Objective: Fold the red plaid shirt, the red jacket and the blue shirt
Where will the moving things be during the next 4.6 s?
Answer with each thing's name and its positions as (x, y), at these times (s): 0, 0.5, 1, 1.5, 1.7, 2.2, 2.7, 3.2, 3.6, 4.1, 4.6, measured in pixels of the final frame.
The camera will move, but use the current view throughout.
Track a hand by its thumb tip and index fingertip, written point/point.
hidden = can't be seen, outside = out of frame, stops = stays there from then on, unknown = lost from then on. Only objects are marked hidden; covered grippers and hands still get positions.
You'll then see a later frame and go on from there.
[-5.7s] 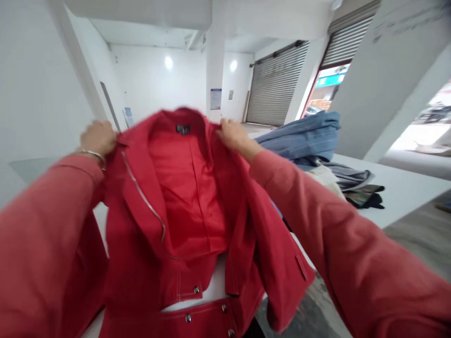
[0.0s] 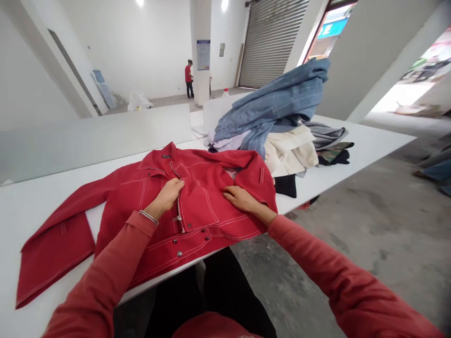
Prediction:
red jacket: (182, 205) (183, 203) (179, 205) (180, 215) (179, 215) (181, 213) (180, 208) (180, 207) (178, 208) (176, 208) (178, 204)
left hand: (185, 183)/(183, 187) (181, 212)/(180, 202) (172, 264)/(171, 236) (170, 256)/(174, 253) (170, 227)/(183, 223) (179, 203)/(187, 201) (178, 181)/(179, 182) (175, 172)/(175, 171) (168, 175)/(170, 172) (161, 180)/(166, 178) (150, 173)/(156, 170)
right hand: (224, 195)/(222, 192) (237, 213)/(234, 204) (257, 223)/(248, 218) (251, 230)/(244, 221) (205, 246)/(201, 232) (189, 243)/(194, 229) (192, 225)/(196, 225) (193, 222)/(195, 228) (190, 240)/(190, 236) (192, 234)/(189, 231) (187, 238)/(189, 231)

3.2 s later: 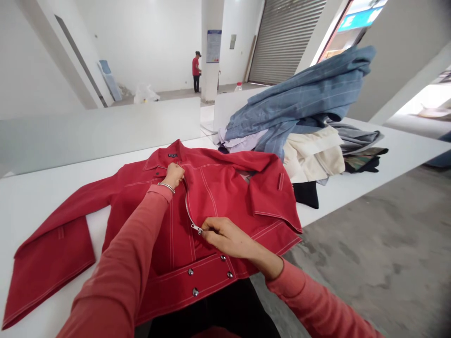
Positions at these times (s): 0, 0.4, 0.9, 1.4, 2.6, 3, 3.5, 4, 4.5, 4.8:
left hand: (182, 172)/(182, 170) (174, 175)/(177, 171) (166, 180)/(172, 178) (155, 172)/(161, 169) (161, 215)/(160, 216) (192, 231)/(197, 218) (188, 214)/(191, 202) (190, 198)/(190, 189) stops
right hand: (203, 233)/(204, 237) (198, 251)/(197, 244) (200, 244)/(196, 239) (194, 248)/(196, 239) (194, 247)/(196, 236) (199, 246)/(197, 239) (204, 273)/(202, 261) (193, 195)/(190, 195) (171, 165)/(169, 162) (180, 162)/(180, 160)

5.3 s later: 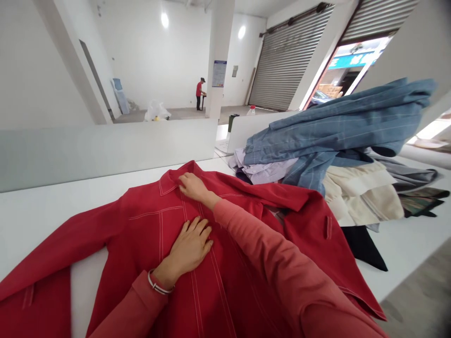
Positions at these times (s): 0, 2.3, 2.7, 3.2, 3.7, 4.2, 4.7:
red jacket: (199, 252) (198, 248) (197, 253) (197, 253) (197, 253) (200, 251) (202, 272)
left hand: (210, 241)/(211, 228) (210, 240)/(212, 228) (210, 238)/(211, 228) (209, 239)/(208, 225) (252, 334)/(244, 289) (247, 331)/(241, 293) (246, 337)/(243, 298)
right hand: (181, 185)/(180, 180) (178, 158)/(178, 163) (196, 142)/(196, 136) (396, 236)/(373, 220) (363, 302)/(337, 265) (347, 294)/(339, 285) outside/(415, 119)

